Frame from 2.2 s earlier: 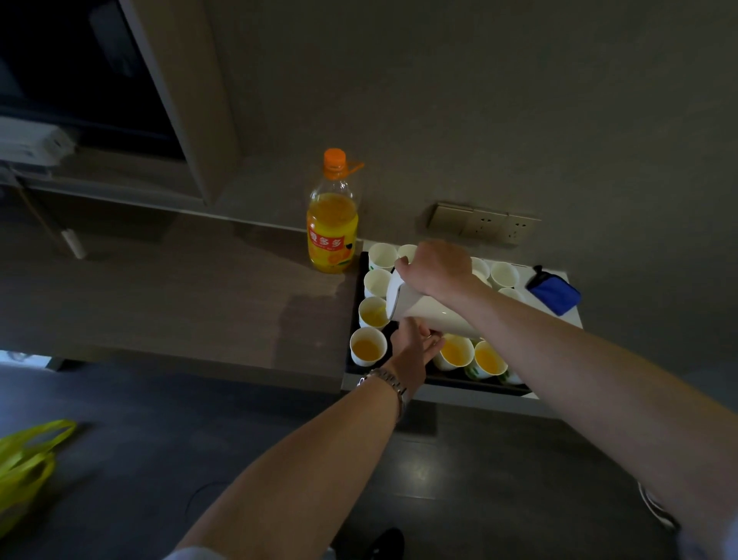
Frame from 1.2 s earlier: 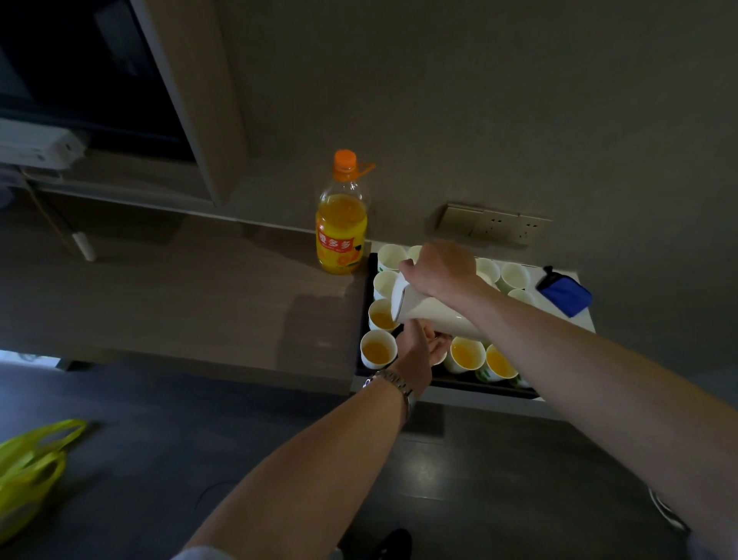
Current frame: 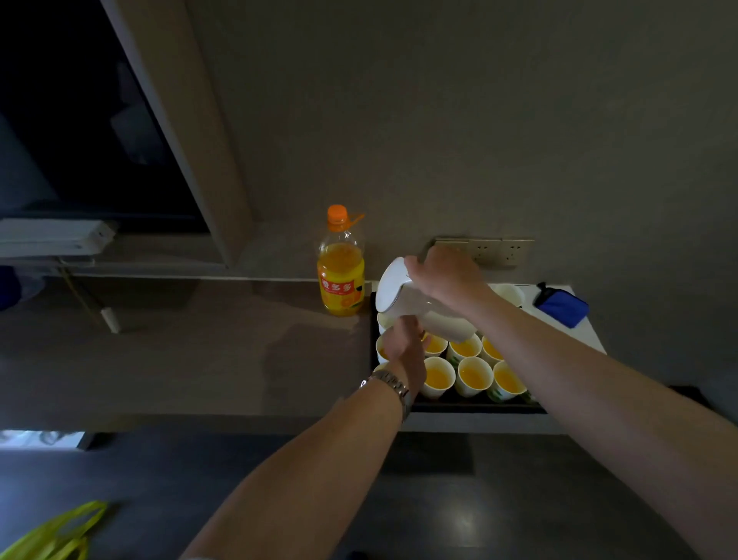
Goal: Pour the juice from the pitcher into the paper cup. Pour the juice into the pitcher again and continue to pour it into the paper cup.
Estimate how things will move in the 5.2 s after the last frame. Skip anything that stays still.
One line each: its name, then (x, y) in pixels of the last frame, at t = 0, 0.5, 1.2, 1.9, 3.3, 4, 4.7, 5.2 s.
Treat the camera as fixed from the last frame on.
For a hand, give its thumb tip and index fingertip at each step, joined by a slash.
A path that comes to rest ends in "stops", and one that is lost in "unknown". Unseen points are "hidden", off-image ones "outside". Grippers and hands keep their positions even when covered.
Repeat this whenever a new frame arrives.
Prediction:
white pitcher with hinged lid: (422, 305) (369, 291) (316, 302) (312, 321) (322, 324) stops
left hand: (417, 327)/(422, 326) (349, 310)/(343, 299) (284, 292)/(295, 297) (282, 302)/(296, 313) (324, 300)/(308, 289) (317, 288)/(305, 295) (280, 299)/(290, 308) (275, 231)/(286, 239)
right hand: (414, 254)/(431, 279) (391, 258)/(381, 281) (331, 283)/(331, 286) (328, 293)/(337, 307) (345, 315)/(353, 322) (337, 323)/(332, 309) (339, 320)/(335, 316) (357, 285)/(352, 288)

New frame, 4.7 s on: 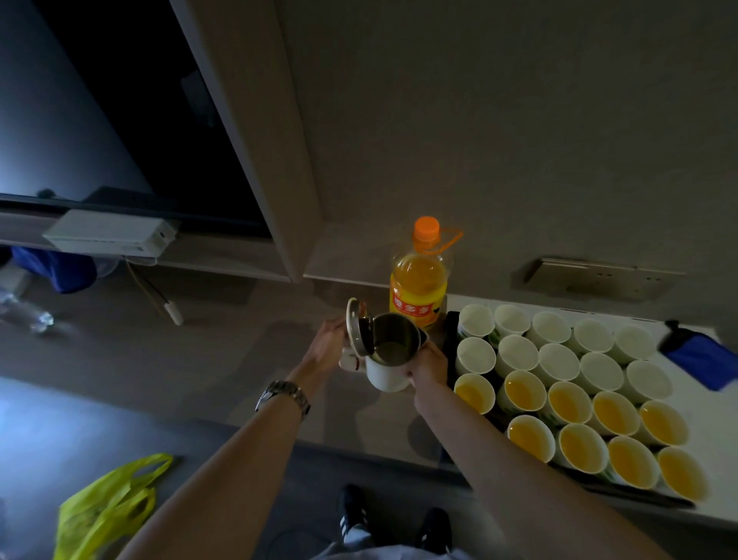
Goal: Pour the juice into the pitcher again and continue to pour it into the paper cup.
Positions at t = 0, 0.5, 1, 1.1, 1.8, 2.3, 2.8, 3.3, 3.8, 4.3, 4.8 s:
orange bottle cap: (427, 227) (427, 227) (426, 225) (428, 226) (429, 223) (384, 228) (323, 297) (325, 283) (337, 253) (325, 372) (368, 404)
left hand: (349, 327)/(361, 344) (352, 252)/(363, 261) (430, 236)/(433, 211) (430, 238)/(433, 215) (443, 217)/(414, 216) (402, 227)/(384, 234) (339, 297)/(326, 306) (341, 286)/(318, 279) (352, 262)/(329, 249) (333, 371)/(326, 370) (371, 409)/(370, 397)
right hand: (412, 351)/(408, 344) (440, 316)/(433, 318) (408, 262)/(428, 238) (395, 258)/(421, 236) (397, 264)/(423, 237) (397, 261)/(422, 239) (398, 262)/(423, 243) (397, 260)/(420, 246) (398, 261)/(419, 252) (399, 261)/(425, 241) (399, 261)/(426, 241)

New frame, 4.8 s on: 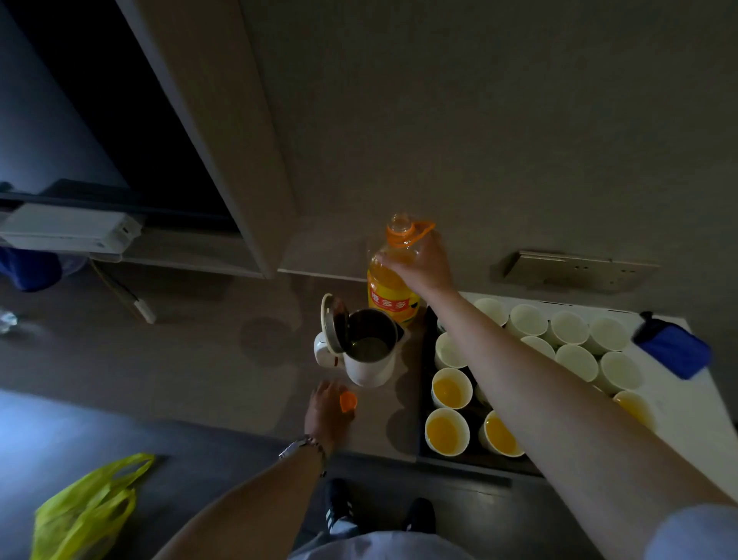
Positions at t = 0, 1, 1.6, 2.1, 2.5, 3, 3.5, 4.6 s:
orange juice bottle: (394, 279) (405, 299) (408, 278) (420, 254) (448, 252) (462, 297) (458, 347) (484, 401)
left hand: (350, 406)/(349, 393) (433, 221)/(426, 202) (431, 216)/(418, 229) (456, 156)/(443, 174) (496, 120)/(482, 145) (484, 165)/(468, 186) (446, 217)/(450, 245) (411, 308)/(413, 303)
right hand: (375, 256)/(403, 235) (393, 254)/(404, 240) (381, 283)/(425, 237) (387, 291)/(448, 232) (405, 288)/(475, 240) (428, 342)/(483, 277) (437, 393)/(492, 310) (480, 456)/(508, 349)

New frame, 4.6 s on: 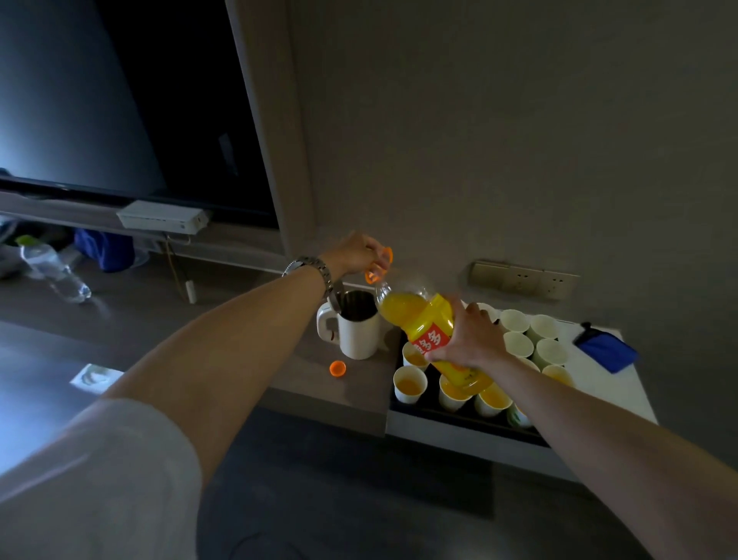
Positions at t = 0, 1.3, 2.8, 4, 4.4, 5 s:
orange juice bottle: (426, 326) (423, 324) (431, 321) (434, 316) stops
left hand: (380, 259)/(383, 259) (368, 290)/(369, 277) (370, 291)/(372, 279) stops
right hand: (420, 359)/(445, 296) (426, 359)/(435, 292) (437, 357)/(441, 289) (442, 348)/(440, 282) stops

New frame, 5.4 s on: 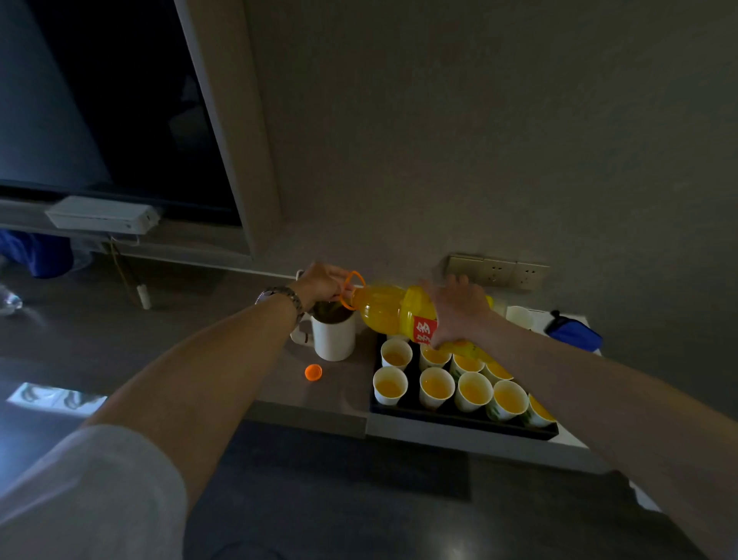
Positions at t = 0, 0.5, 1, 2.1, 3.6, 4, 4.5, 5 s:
orange juice bottle: (416, 315) (417, 315) (419, 315) (404, 284) (357, 264) stops
left hand: (346, 291)/(348, 278) (347, 291)/(349, 279) (347, 287)/(350, 275) (355, 209)/(370, 199) (365, 195)/(373, 191) (363, 215)/(372, 207) (362, 235)/(365, 224) (300, 272)/(302, 282)
right hand: (428, 353)/(419, 277) (430, 353)/(420, 276) (428, 352)/(422, 277) (387, 319)/(422, 264) (345, 284)/(374, 255) (346, 292)/(378, 262) (354, 290)/(373, 268) (358, 283)/(357, 293)

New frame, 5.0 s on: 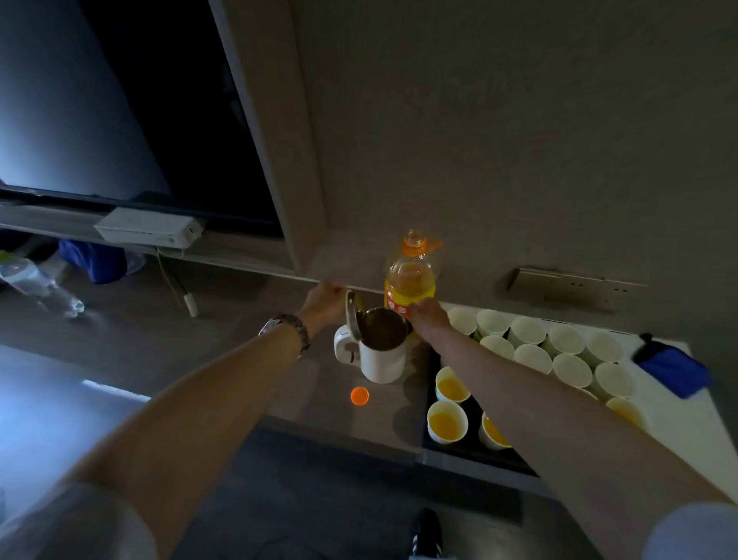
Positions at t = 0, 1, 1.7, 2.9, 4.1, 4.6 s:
orange bottle cap: (359, 396) (359, 396) (360, 396) (374, 385) (415, 236) (414, 237)
left hand: (348, 292)/(350, 303) (384, 342)/(379, 309) (361, 392)/(361, 389) (375, 392)/(376, 380) (423, 243)/(417, 230) (422, 244)/(412, 238)
right hand: (412, 305)/(410, 314) (388, 338)/(402, 331) (379, 385)/(373, 397) (395, 385)/(391, 389) (389, 270)/(413, 250) (391, 274)/(409, 254)

